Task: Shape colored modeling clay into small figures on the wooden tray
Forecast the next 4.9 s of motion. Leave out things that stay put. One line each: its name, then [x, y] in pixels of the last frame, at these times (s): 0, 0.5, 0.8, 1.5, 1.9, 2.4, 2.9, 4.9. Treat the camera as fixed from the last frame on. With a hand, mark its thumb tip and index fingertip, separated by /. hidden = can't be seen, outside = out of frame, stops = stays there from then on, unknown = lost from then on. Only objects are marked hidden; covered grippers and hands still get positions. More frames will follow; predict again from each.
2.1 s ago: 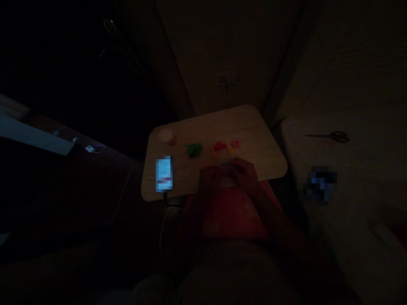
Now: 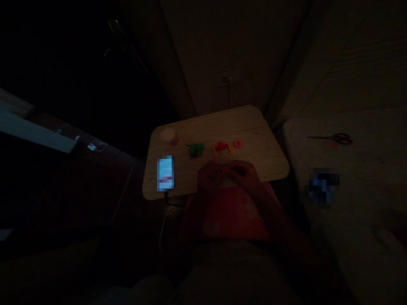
left hand: [228, 172]/[226, 171] [228, 172]/[226, 172] [229, 172]/[226, 172] [227, 172]/[225, 174] [226, 173]/[225, 175] [223, 168]/[222, 171] [223, 167]/[222, 173] [226, 147]/[218, 146]
right hand: [226, 172]/[227, 172] [227, 172]/[230, 172] [226, 174]/[227, 170] [227, 174]/[228, 172] [227, 174]/[227, 174] [234, 164]/[234, 168] [230, 166]/[229, 168] [227, 136]/[227, 137]

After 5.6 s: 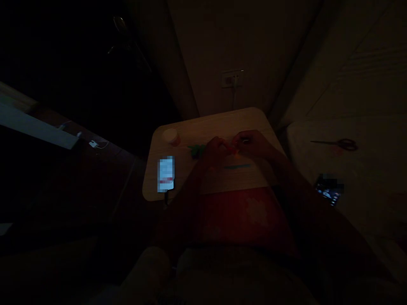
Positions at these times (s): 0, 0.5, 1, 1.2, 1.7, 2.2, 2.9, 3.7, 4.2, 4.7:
red clay figure with yellow limbs: [231, 148] [232, 148] [233, 149] [233, 148] [237, 144] [235, 155] [237, 154] [236, 158] stops
left hand: [232, 151]/[228, 149] [230, 149]/[229, 148] [230, 150]/[229, 148] [232, 149]/[229, 148] [229, 136]/[230, 140] [233, 146]/[229, 146] [222, 146]/[223, 144] [223, 145]/[215, 146] [223, 146]/[221, 145] [229, 148]/[224, 148]
right hand: [237, 146]/[233, 147] [236, 146]/[233, 144] [234, 147]/[233, 142] [236, 143]/[233, 136] [229, 148]/[233, 146] [230, 162]/[233, 159] [231, 159]/[235, 155] [232, 162]/[236, 160] stops

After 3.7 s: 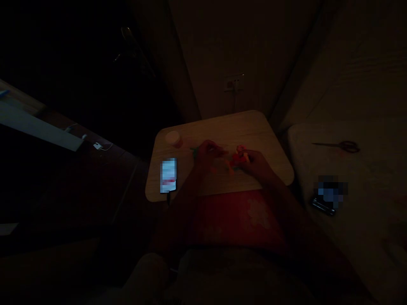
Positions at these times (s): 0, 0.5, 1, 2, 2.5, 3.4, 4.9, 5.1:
red clay figure with yellow limbs: [237, 159] [237, 160] [237, 160] [237, 158] [237, 158] [236, 159] [251, 151] [251, 154]
left hand: [225, 147]/[216, 148] [225, 148]/[222, 147] [231, 150]/[225, 149] [234, 154]/[230, 154] [234, 152]/[230, 154] [232, 151]/[228, 153] [212, 146]/[215, 147] [217, 152]/[218, 151]
right hand: [233, 163]/[237, 162] [234, 164]/[237, 162] [233, 164]/[236, 161] [233, 163]/[236, 159] [232, 159]/[234, 157] [231, 162]/[235, 159] [247, 154]/[251, 151] [244, 155]/[248, 154]

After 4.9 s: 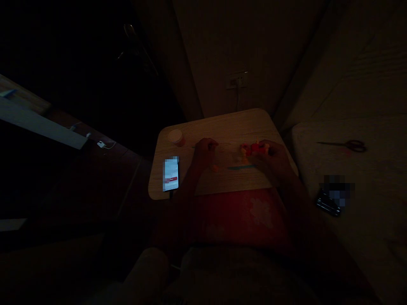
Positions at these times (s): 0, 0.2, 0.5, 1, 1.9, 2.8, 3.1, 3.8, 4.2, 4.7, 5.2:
red clay figure with yellow limbs: [254, 150] [254, 153] [252, 155] [248, 157] [243, 156] [241, 157] [239, 158] [240, 159] [237, 164] [236, 163] [234, 156]
left hand: [214, 145]/[217, 145] [219, 151]/[221, 149] [221, 150]/[224, 150] [237, 153]/[238, 153] [239, 157]/[236, 150] [236, 153]/[233, 150] [235, 157]/[232, 154] [227, 152]/[225, 151] [235, 160]/[234, 159] [236, 161]/[234, 162] [219, 142]/[219, 136]
right hand: [250, 152]/[254, 149] [247, 154]/[251, 152] [243, 159]/[248, 156] [242, 160]/[245, 156] [239, 159]/[241, 159] [237, 157]/[238, 155] [233, 159]/[235, 159] [233, 161]/[236, 163] [231, 165]/[234, 165] [231, 166]/[234, 166] [233, 150]/[233, 152]

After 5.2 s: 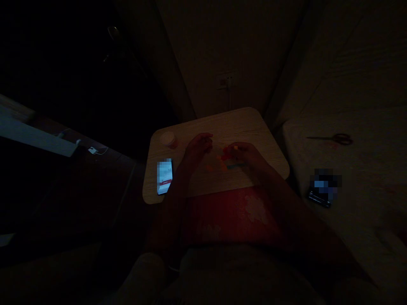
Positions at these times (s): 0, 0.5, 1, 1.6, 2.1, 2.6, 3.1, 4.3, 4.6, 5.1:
red clay figure with yellow limbs: [227, 155] [223, 149] [221, 149] [216, 146] stops
left hand: [212, 143]/[212, 136] [210, 150]/[209, 147] [210, 154]/[209, 152] [212, 167]/[214, 162] [211, 173]/[213, 167] [213, 163]/[208, 151] [215, 160]/[212, 150] [210, 157]/[212, 152] [211, 157]/[211, 153] [209, 163]/[209, 156]
right hand: [226, 150]/[226, 152] [225, 146]/[227, 144] [224, 146]/[226, 144] [221, 143]/[220, 143] [226, 141]/[222, 141] [229, 146]/[231, 144] stops

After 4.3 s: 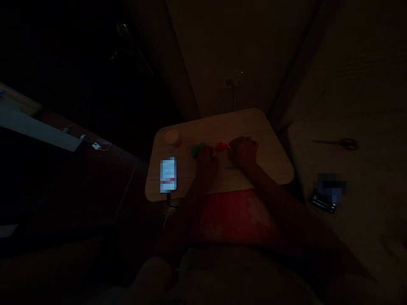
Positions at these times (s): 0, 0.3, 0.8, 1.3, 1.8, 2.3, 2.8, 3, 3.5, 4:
small orange clay piece: hidden hidden hidden [210, 169] [218, 168] stops
left hand: [213, 157]/[215, 152] [213, 157]/[215, 153] [212, 163]/[213, 156] [211, 168]/[213, 167] [219, 165]/[217, 165] [224, 170]/[221, 172] [222, 167]/[219, 165] stops
right hand: [230, 148]/[230, 146] [230, 148]/[231, 147] [231, 148]/[232, 146] [227, 160]/[224, 160] [220, 170]/[218, 165] [221, 168]/[218, 169] [227, 163]/[225, 163] [222, 169]/[222, 163] [222, 171]/[220, 165] [221, 173]/[220, 167]

